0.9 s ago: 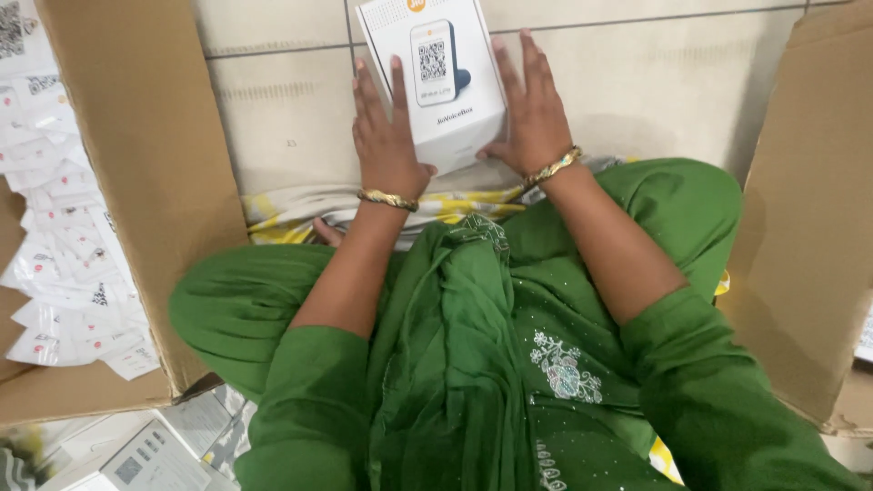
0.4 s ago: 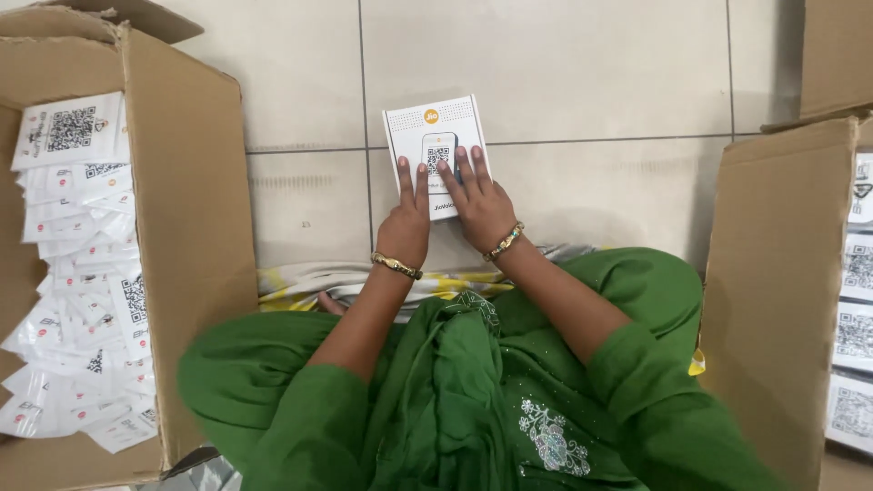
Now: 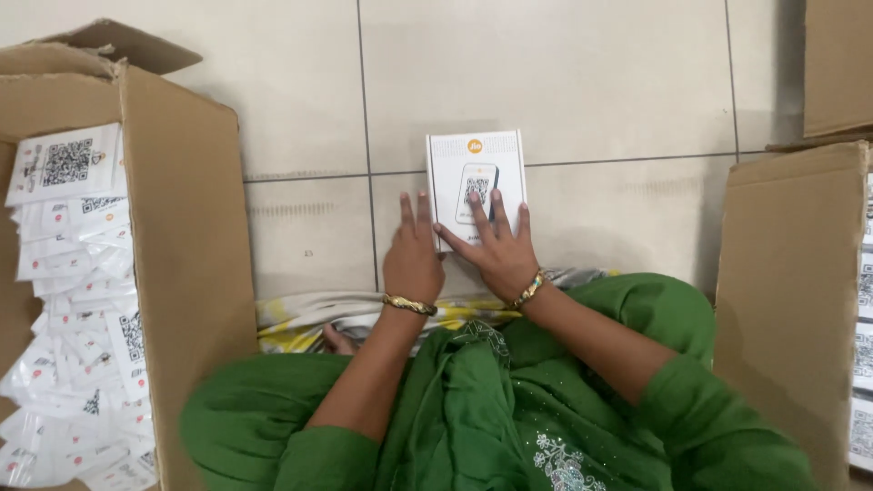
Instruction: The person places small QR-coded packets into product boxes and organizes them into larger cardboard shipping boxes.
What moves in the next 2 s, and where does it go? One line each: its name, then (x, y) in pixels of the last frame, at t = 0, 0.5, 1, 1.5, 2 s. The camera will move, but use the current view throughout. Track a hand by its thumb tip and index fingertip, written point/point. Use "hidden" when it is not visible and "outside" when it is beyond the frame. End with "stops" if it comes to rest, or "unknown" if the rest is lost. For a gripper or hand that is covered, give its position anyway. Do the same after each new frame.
white Jio product box: (476, 188) (479, 55) hidden hidden hidden
left hand: (436, 260)/(420, 195) (434, 290)/(428, 220) (425, 277)/(431, 218) (413, 271)/(407, 248) outside
right hand: (473, 242)/(445, 216) (468, 121)/(439, 110) outside (401, 248)/(394, 216) outside

